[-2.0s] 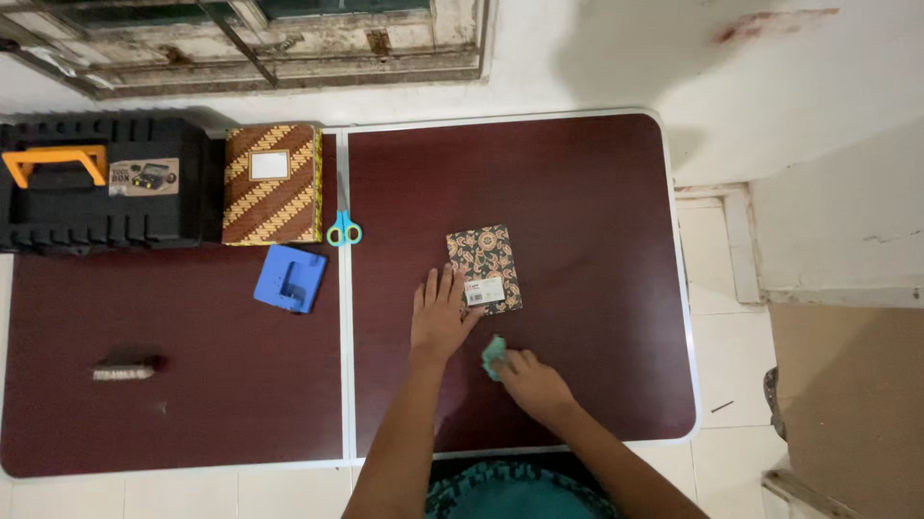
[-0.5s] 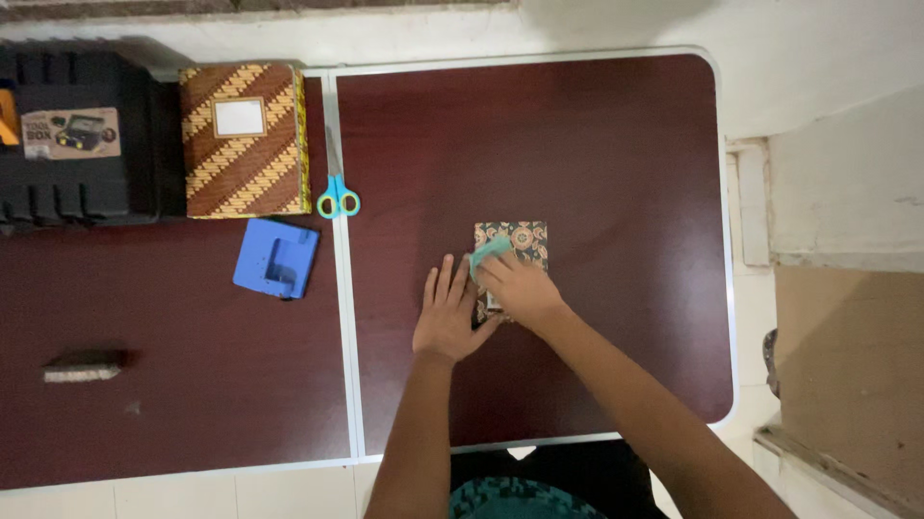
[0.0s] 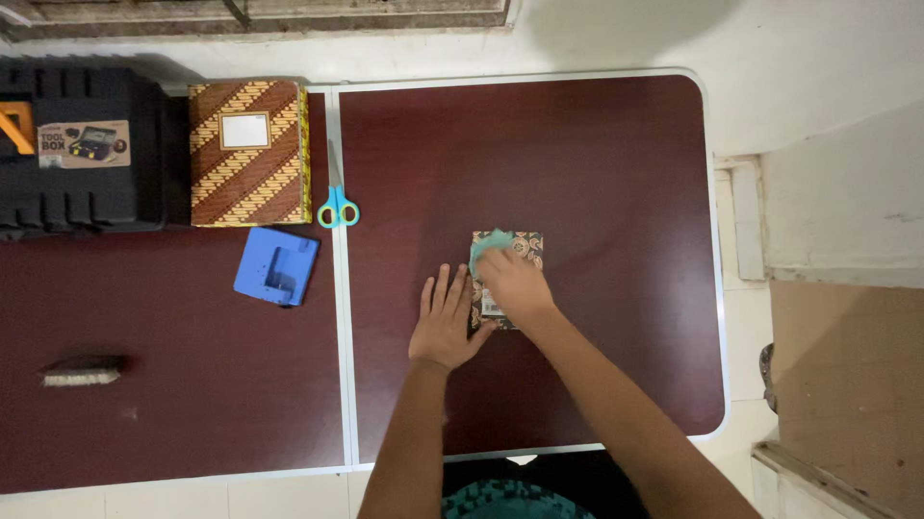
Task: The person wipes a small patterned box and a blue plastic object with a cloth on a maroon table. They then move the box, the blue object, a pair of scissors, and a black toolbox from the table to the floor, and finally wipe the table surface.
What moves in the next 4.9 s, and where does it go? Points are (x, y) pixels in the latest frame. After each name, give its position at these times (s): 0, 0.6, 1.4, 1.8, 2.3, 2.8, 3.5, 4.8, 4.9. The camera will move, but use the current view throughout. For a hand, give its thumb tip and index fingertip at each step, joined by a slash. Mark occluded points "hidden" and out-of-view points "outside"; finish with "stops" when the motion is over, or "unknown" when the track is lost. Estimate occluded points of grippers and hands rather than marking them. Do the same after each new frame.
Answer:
teal cloth: (489, 251) (516, 250) (517, 285) (536, 236) (533, 304) (532, 252) (507, 259) (498, 249) (491, 274)
right hand: (491, 279)/(482, 263) (513, 278)/(507, 264) (517, 317)/(510, 303) (535, 253)/(530, 241) (540, 331)/(527, 318) (530, 274)/(526, 265) (513, 291)/(502, 274) (495, 278)/(486, 263) (496, 303)/(482, 287)

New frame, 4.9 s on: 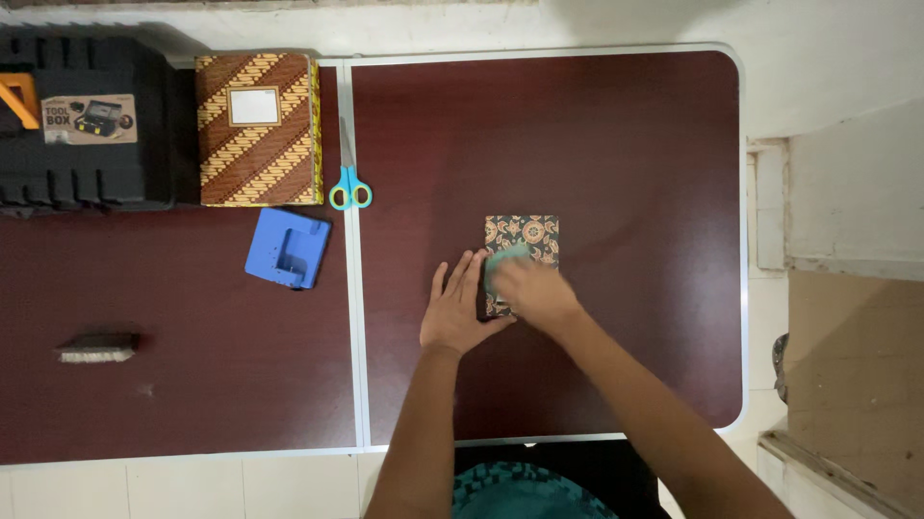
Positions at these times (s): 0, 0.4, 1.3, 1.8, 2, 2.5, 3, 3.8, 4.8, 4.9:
small floral-patterned box (notebook-like): (521, 264) (528, 242) (518, 233) (516, 228) (517, 246) (505, 251) (512, 251) (474, 260) (489, 262) (488, 257)
teal cloth: (505, 262) (505, 267) (562, 246) (541, 246) (553, 224) (527, 259) (534, 266) (498, 291) (537, 300) (522, 286)
left hand: (515, 322)/(482, 252) (516, 322)/(490, 260) (524, 257)/(474, 208) (544, 281)/(495, 213) (540, 301)/(498, 235) (532, 307)/(485, 239) (539, 308)/(489, 241) (481, 246)/(477, 267) (476, 251)/(456, 249) (479, 251)/(459, 251)
right hand: (509, 293)/(496, 276) (508, 304)/(495, 290) (564, 251)/(573, 231) (543, 236)/(550, 230) (556, 215)/(559, 213) (534, 246)/(532, 254) (534, 257)/(538, 269) (499, 311)/(512, 298) (535, 314)/(542, 302) (526, 304)/(533, 282)

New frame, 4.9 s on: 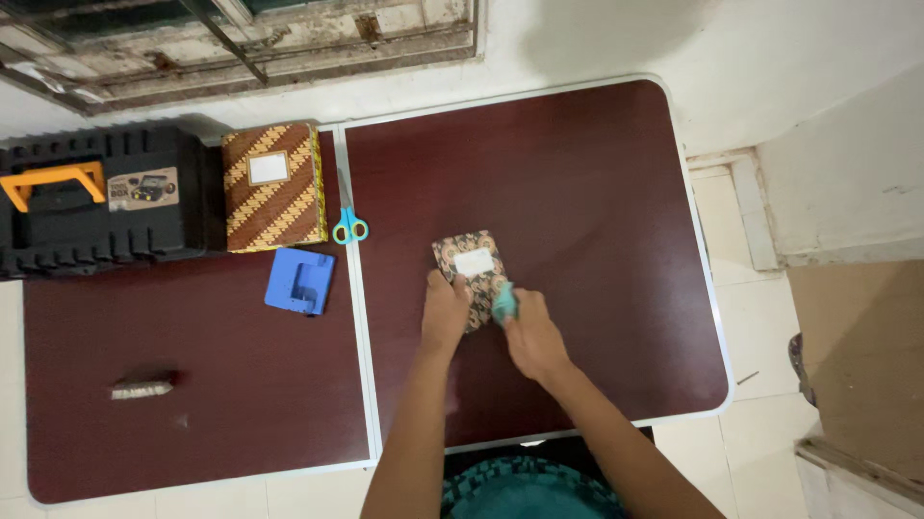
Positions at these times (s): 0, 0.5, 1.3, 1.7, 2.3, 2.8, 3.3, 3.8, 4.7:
small floral-patterned box (notebook-like): (471, 280) (463, 282) (465, 283) (470, 280) (480, 294) (485, 296) (500, 308) (502, 309) (498, 317)
teal cloth: (504, 301) (510, 306) (520, 283) (486, 315) (509, 292) (488, 326) (502, 280) (493, 259) (471, 297)
left hand: (461, 275)/(445, 277) (451, 286)/(444, 295) (452, 289)/(443, 293) (451, 286)/(441, 290) (460, 289)/(454, 288) (459, 283)/(460, 282) (483, 300)/(477, 292) (479, 296)/(477, 280) (461, 302)/(477, 305)
right hand: (510, 317)/(514, 296) (512, 313)/(515, 292) (521, 285)/(532, 281) (490, 325)/(496, 321) (516, 296)/(519, 283) (502, 340)/(500, 329) (505, 301)/(505, 279) (504, 270)/(501, 258) (492, 318)/(488, 316)

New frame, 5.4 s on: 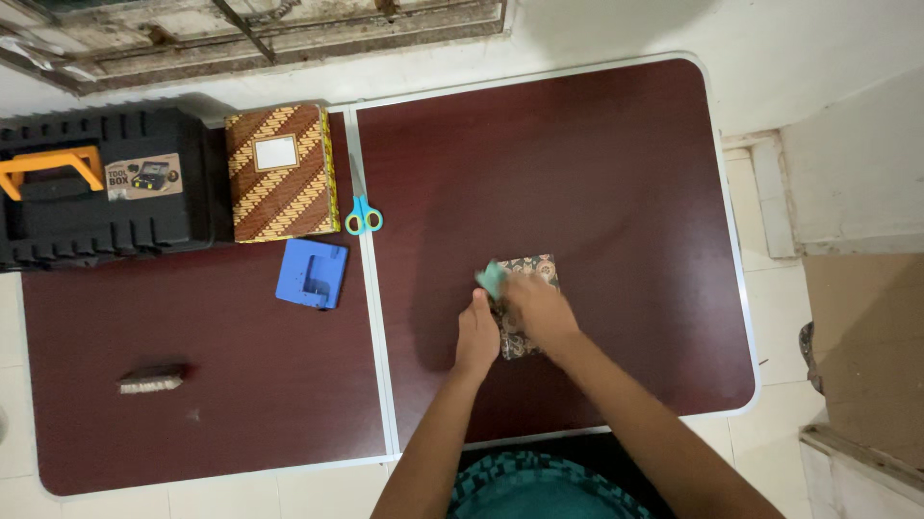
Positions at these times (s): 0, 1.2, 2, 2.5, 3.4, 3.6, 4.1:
small floral-patterned box (notebook-like): (523, 306) (531, 284) (514, 284) (513, 283) (513, 285) (523, 284) (512, 280)
teal cloth: (492, 280) (557, 271) (523, 262) (536, 265) (554, 258) (562, 254) (512, 250)
left hand: (479, 289)/(498, 298) (521, 282)/(505, 231) (497, 284)/(496, 260) (488, 287)/(482, 272) (484, 285)/(477, 266) (494, 282)/(492, 261) (494, 275)/(493, 258)
right hand: (512, 305)/(507, 295) (553, 280)/(554, 258) (532, 277)/(538, 257) (543, 280)/(549, 263) (554, 272)/(561, 259) (565, 262)/(567, 261) (519, 261)/(525, 251)

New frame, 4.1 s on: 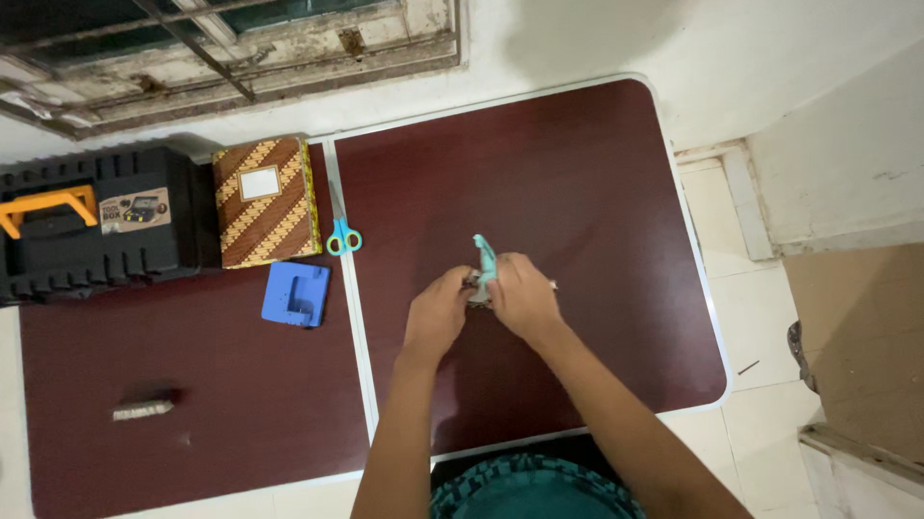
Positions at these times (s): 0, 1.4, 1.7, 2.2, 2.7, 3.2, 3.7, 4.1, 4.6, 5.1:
small floral-patterned box (notebook-like): (488, 291) (515, 292) (492, 295) (530, 290) (493, 294) (539, 284) (497, 294) (545, 276) (512, 289) (495, 292)
teal cloth: (485, 264) (532, 261) (509, 270) (457, 291) (508, 269) (468, 272) (517, 267) (473, 279) (545, 264) (527, 259)
left hand: (471, 288)/(468, 272) (508, 303)/(513, 279) (492, 308)/(466, 270) (477, 314)/(473, 308) (488, 301)/(475, 280) (475, 297)/(454, 253) (490, 303)/(459, 249) (476, 301)/(460, 244) (497, 302)/(492, 281) (482, 301)/(475, 290)
right hand: (492, 273)/(498, 264) (538, 281)/(535, 266) (518, 294)/(521, 271) (475, 303)/(483, 302) (513, 289)/(523, 277) (478, 295)/(488, 294) (518, 286)/(528, 275) (487, 295)/(492, 289) (553, 268)/(553, 278) (543, 270)/(529, 267)

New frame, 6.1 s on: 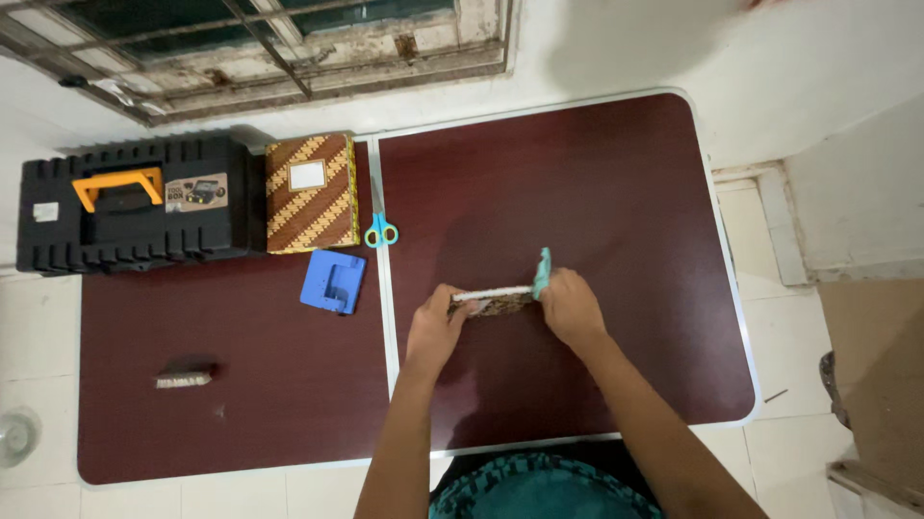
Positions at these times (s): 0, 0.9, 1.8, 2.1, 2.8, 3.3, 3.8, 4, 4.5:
small floral-patterned box (notebook-like): (494, 300) (500, 314) (473, 305) (486, 316) (454, 363) (397, 353) (360, 316) (339, 281) (328, 209)
teal cloth: (541, 274) (548, 294) (544, 299) (523, 324) (479, 342) (460, 313) (454, 336) (454, 336) hidden
left hand: (473, 301)/(459, 298) (479, 319)/(471, 311) (447, 319)/(439, 314) (458, 331)/(451, 331) (438, 373)/(425, 377) (383, 365)/(380, 366) (329, 330)/(328, 315) (333, 334)/(286, 272) (337, 251)/(305, 213)
right hand: (544, 286)/(547, 291) (550, 302)/(551, 307) (545, 309)/(547, 295) (515, 316)/(517, 310) (478, 373)/(482, 337) (458, 329)/(461, 311) (386, 328)/(396, 312) (370, 291)/(376, 280) (356, 224)/(366, 201)

